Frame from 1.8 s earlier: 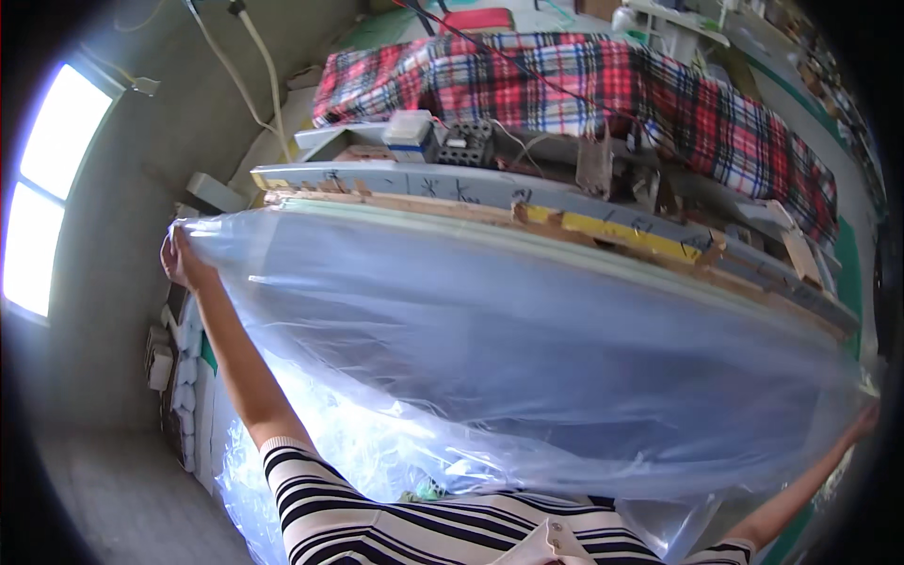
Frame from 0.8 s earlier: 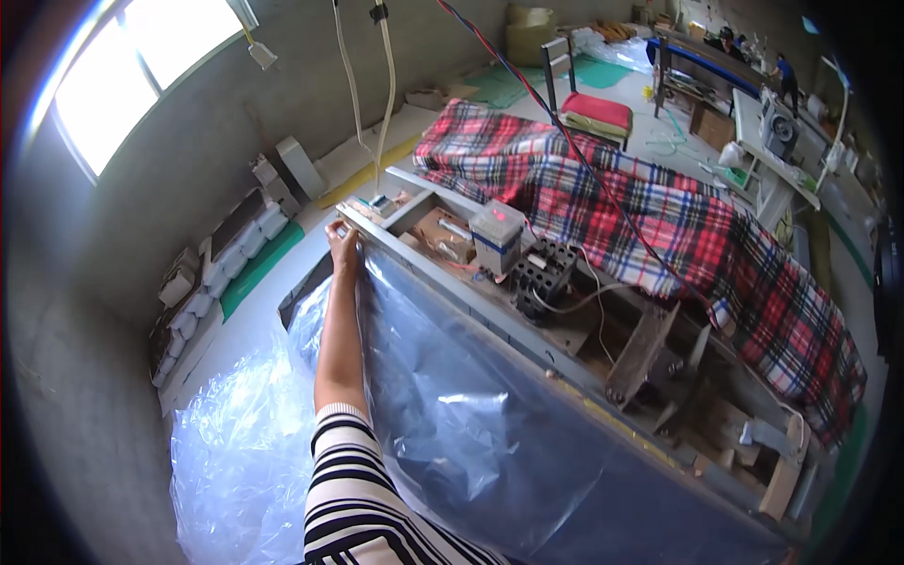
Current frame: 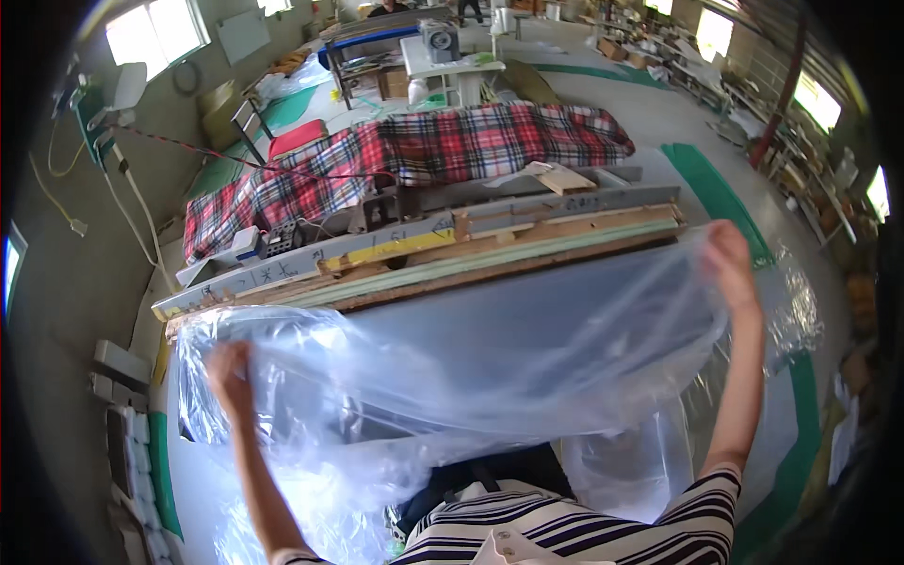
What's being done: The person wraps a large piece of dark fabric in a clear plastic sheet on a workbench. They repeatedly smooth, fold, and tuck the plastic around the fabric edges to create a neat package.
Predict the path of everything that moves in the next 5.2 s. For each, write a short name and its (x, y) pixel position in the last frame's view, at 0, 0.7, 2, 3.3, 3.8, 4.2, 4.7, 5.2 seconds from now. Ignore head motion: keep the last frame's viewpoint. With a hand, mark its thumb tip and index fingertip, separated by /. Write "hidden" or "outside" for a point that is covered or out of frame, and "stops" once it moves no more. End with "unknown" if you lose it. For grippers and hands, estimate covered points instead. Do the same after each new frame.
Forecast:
clear plastic sheet: (473, 374) (450, 404) (349, 482) (468, 376) (443, 383) (431, 390) (440, 408) (473, 427)
left hand: (276, 355)/(272, 344) (543, 269)/(545, 275) unknown
right hand: (706, 248)/(707, 231) (546, 273)/(550, 251) (546, 358)/(531, 349) (656, 281)/(663, 265) (584, 459)/(580, 432) (480, 459)/(469, 431) (520, 461)/(517, 446) (801, 424)/(815, 414)

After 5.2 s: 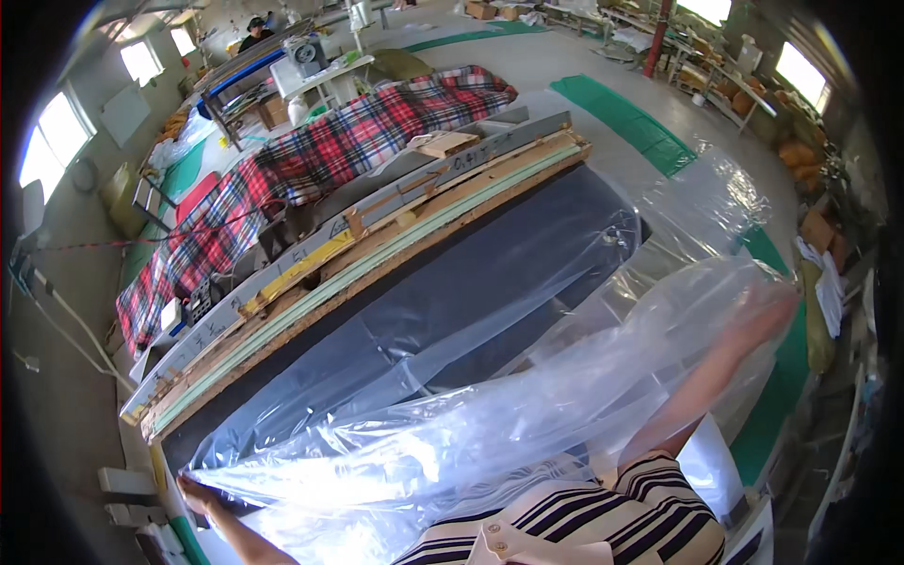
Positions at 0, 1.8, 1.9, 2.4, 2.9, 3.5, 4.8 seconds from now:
clear plastic sheet: (445, 410) (354, 446) (320, 423) (361, 401) (332, 386) (426, 364) (441, 362)
left hand: (181, 476)/(179, 476) (136, 498)/(144, 502) (115, 494)/(122, 496) (162, 434)/(162, 435) (160, 436)/(148, 436) (280, 378)/(279, 360) (235, 460)/(231, 455)
right hand: (785, 297)/(796, 283) (627, 172)/(629, 170) (632, 160)/(634, 154) unknown

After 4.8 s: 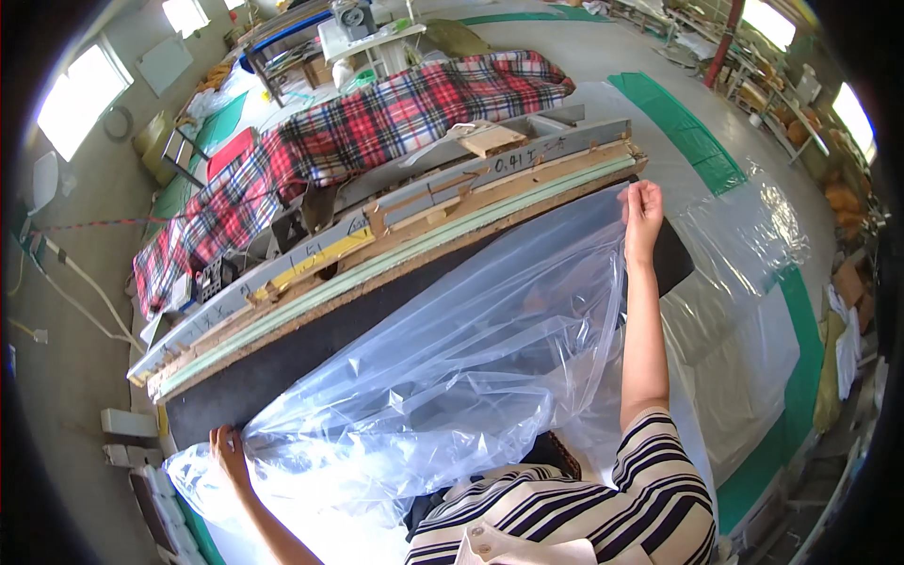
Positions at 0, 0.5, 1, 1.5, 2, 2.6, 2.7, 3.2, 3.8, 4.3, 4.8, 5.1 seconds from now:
clear plastic sheet: (445, 381) (458, 383) (449, 417) (428, 484) (425, 489) (394, 469) (421, 460) (486, 432) (485, 430) (470, 422) stops
clear plastic sheet: hidden hidden hidden hidden hidden hidden hidden (662, 440) (631, 424) (659, 431) (662, 420) (550, 348)
left hand: (232, 435)/(228, 430) (314, 391)/(310, 376) (295, 470)/(294, 467) (450, 491)/(467, 460) (397, 467)/(395, 453) (276, 544)/(278, 546) outside (490, 496)/(498, 474) (495, 464)/(502, 449) (643, 447)/(655, 422) (662, 424)/(674, 366) (298, 297)/(315, 283)
right hand: (634, 187)/(635, 188) (623, 215)/(628, 202) (554, 253)/(554, 237) (500, 489)/(479, 488) (447, 460)/(440, 452) (555, 341)/(557, 335) (552, 383)/(552, 378) (594, 411)/(593, 405) (698, 442)/(697, 441) (716, 396)/(704, 398) (806, 220)/(796, 208) (649, 193)/(646, 166)

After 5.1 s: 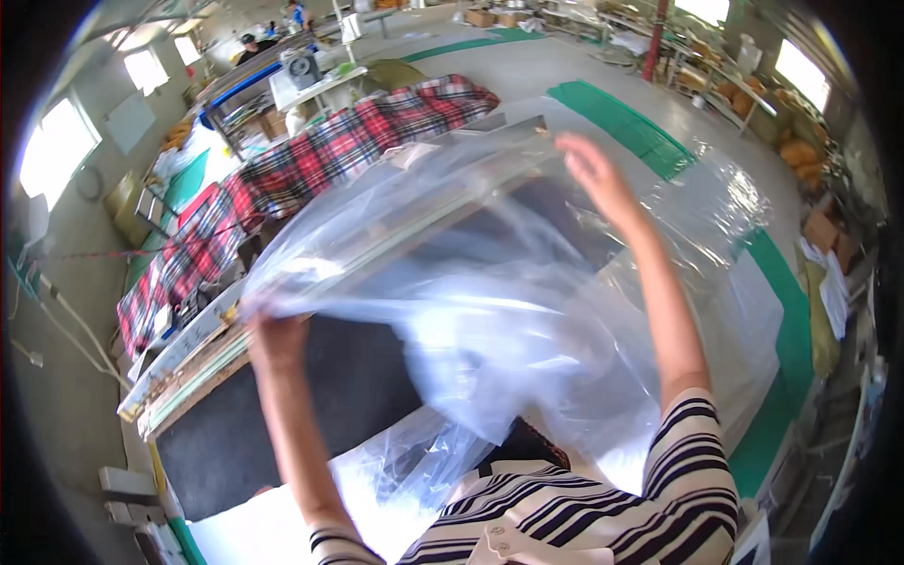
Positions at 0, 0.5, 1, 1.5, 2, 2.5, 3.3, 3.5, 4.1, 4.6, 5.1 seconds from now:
clear plastic sheet: (480, 311) (431, 378) (354, 429) (366, 449) (443, 377) (391, 433) (365, 453) (366, 449) (330, 461) (328, 453) (325, 453)
left hand: (261, 303)/(274, 290) (179, 434)/(176, 420) (208, 511)/(208, 508) (224, 509)/(213, 498) (200, 464)/(185, 461) (210, 451)/(193, 449) (317, 541)/(315, 528) (338, 554)/(339, 551) (193, 447)/(188, 447) (192, 450)/(188, 447) (192, 458)/(192, 456)
right hand: (558, 164)/(553, 143) (507, 259)/(510, 237) (549, 201)/(548, 184) (562, 185)/(561, 173) (580, 200)/(580, 182) (577, 166)/(574, 154) (419, 456)/(404, 444) (419, 466)/(405, 458) (311, 404)/(303, 397) (217, 439)/(202, 415) (180, 455)/(182, 446)

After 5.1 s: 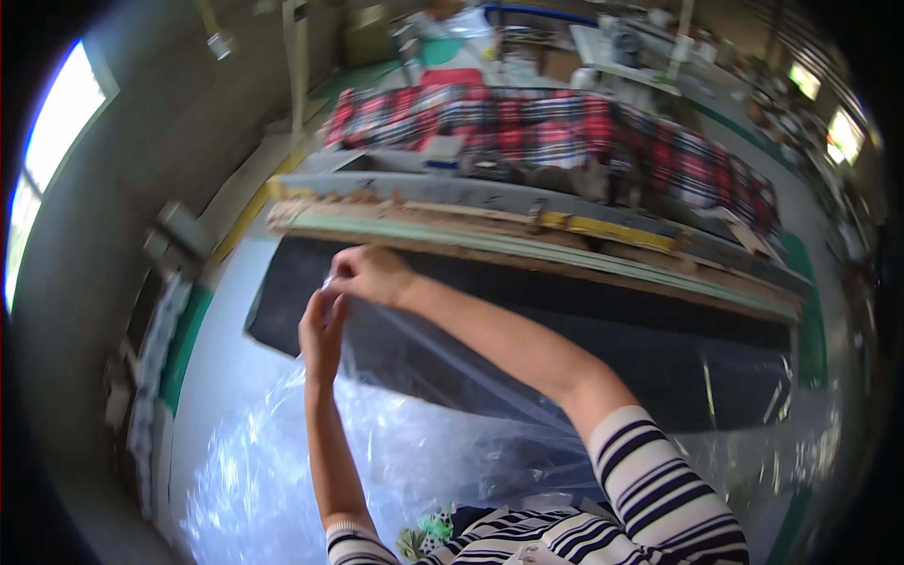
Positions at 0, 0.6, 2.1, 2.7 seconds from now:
clear plastic sheet: (494, 403) (521, 429) (544, 418) (532, 401)
left hand: (342, 299)/(340, 296) (292, 295)/(292, 304) (311, 269)/(303, 272) (322, 268)/(316, 269)
right hand: (334, 288)/(341, 278) (554, 357)/(556, 329) (681, 484)/(688, 474) (738, 478)/(739, 467)

